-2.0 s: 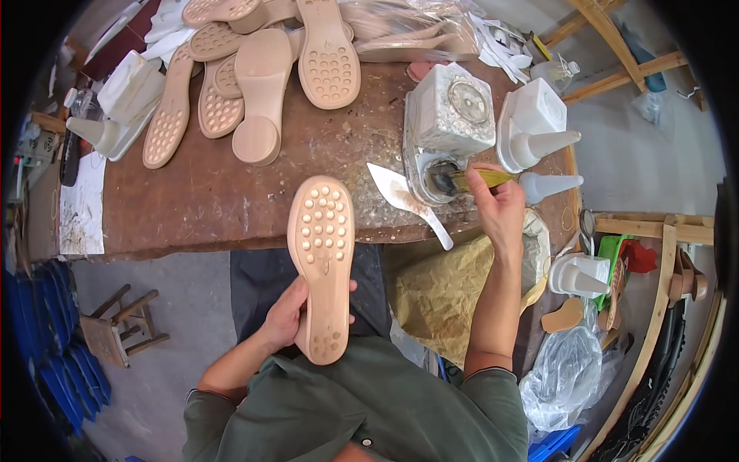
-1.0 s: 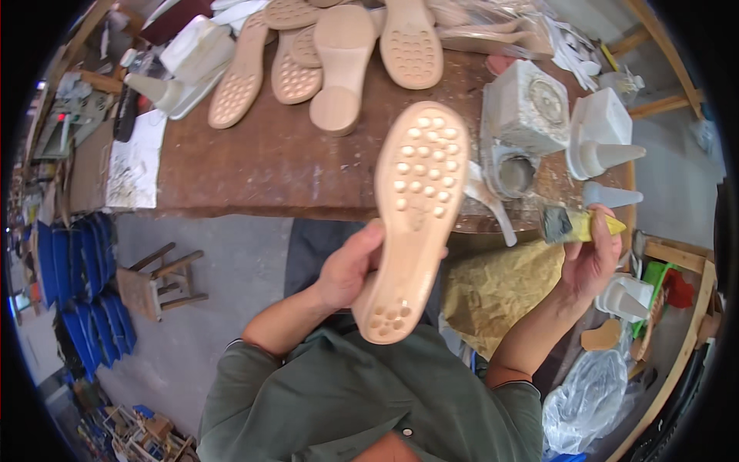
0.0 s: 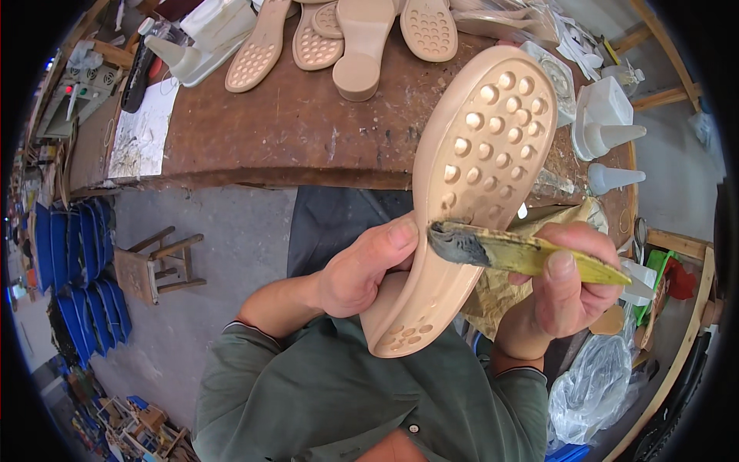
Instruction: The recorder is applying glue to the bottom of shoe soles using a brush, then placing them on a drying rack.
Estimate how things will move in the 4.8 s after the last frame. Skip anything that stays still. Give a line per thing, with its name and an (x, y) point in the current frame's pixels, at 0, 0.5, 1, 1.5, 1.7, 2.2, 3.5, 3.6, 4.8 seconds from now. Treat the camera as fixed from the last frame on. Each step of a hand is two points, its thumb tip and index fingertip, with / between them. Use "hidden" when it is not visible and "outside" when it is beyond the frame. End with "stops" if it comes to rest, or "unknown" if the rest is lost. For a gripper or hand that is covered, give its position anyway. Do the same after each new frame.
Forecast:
yellow-handled glue brush: (520, 253) (480, 313) (440, 348) (416, 368) (422, 364) (515, 207) (570, 157) (571, 155) (574, 178)
beige heeled shoe sole: (464, 202) (437, 192) (419, 203) (443, 252) (433, 263) (424, 231) hidden hidden hidden
left hand: (406, 218)/(462, 222) (385, 194)/(449, 177) (369, 170)/(437, 159) (421, 201)/(468, 212) (425, 216)/(465, 231) (419, 177)/(465, 208) unknown
right hand: (551, 261)/(555, 234) (505, 326)/(518, 298) (447, 365)/(470, 339) (427, 389)/(431, 363) (422, 386)/(421, 361) (543, 208)/(523, 191) (578, 143)/(576, 154) (580, 146)/(578, 156) (591, 172)/(583, 166)

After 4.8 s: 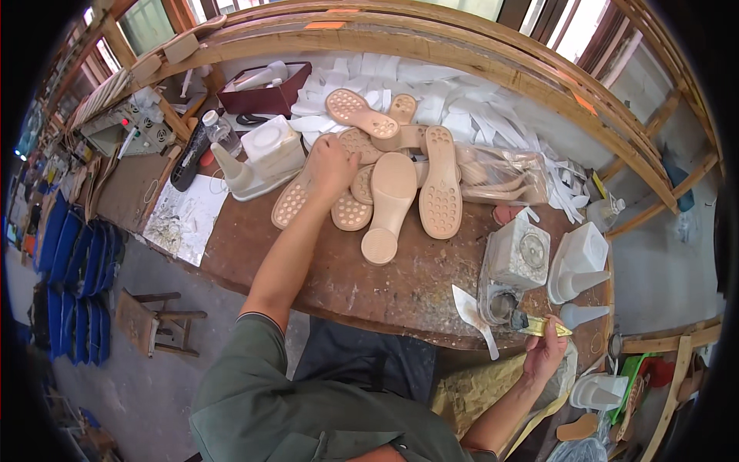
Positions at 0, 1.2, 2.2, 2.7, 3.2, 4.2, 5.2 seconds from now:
yellow-handled glue brush: (539, 327) (520, 341) (521, 308) (534, 323) (501, 359) (459, 391) (417, 427)
beige heeled shoe sole: (360, 144) (344, 288) (386, 307) (394, 320) (402, 351) (420, 348) (454, 359)
left hand: (356, 154)/(338, 144) (380, 344)/(405, 309) (396, 358)/(359, 277) (380, 354)/(379, 300) (338, 373)/(393, 356) (343, 373)/(397, 351) (365, 371)/(424, 345)
right hand: (554, 321)/(548, 316) (526, 334)/(525, 332) (521, 305)/(524, 302) (536, 315)/(536, 313) (521, 355)/(523, 342) (469, 397)/(482, 380) (426, 432)/(436, 418)

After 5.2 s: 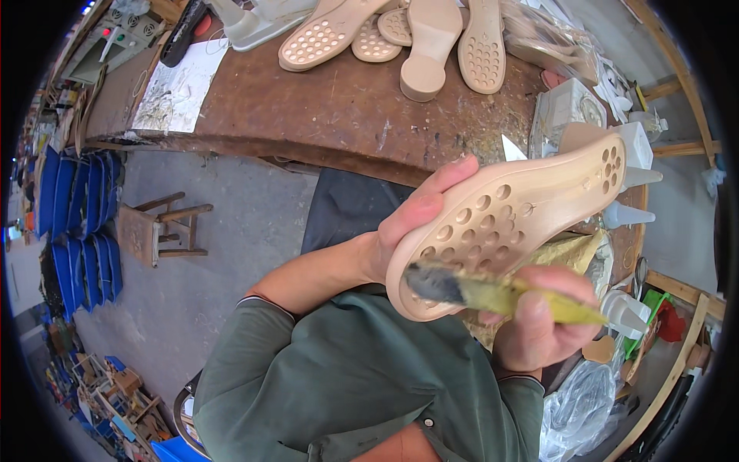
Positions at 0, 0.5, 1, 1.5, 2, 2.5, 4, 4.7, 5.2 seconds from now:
yellow-handled glue brush: (502, 296) (502, 315) (507, 328) (576, 209) (507, 195) (507, 243) (586, 195) (578, 200) (559, 259)
beige heeled shoe sole: (508, 222) (508, 245) (506, 268) (435, 184) (456, 206) (458, 196) (458, 171) (512, 204) (510, 213)
left hand: (427, 195)/(504, 168) (459, 319)/(470, 194) (458, 334)/(501, 221) (369, 121)/(472, 107) (373, 125)/(484, 122) (379, 110)/(494, 127) (440, 173)/(454, 167) (468, 230)/(493, 214) (468, 237)/(498, 213)
right hand: (516, 304)/(530, 281) (508, 325)/(535, 298) (513, 346)/(529, 326) (606, 210)/(600, 193) (519, 199)/(529, 173) (511, 249)/(531, 223) (589, 187)/(587, 187) (600, 195)/(597, 183) (581, 265)/(581, 246)

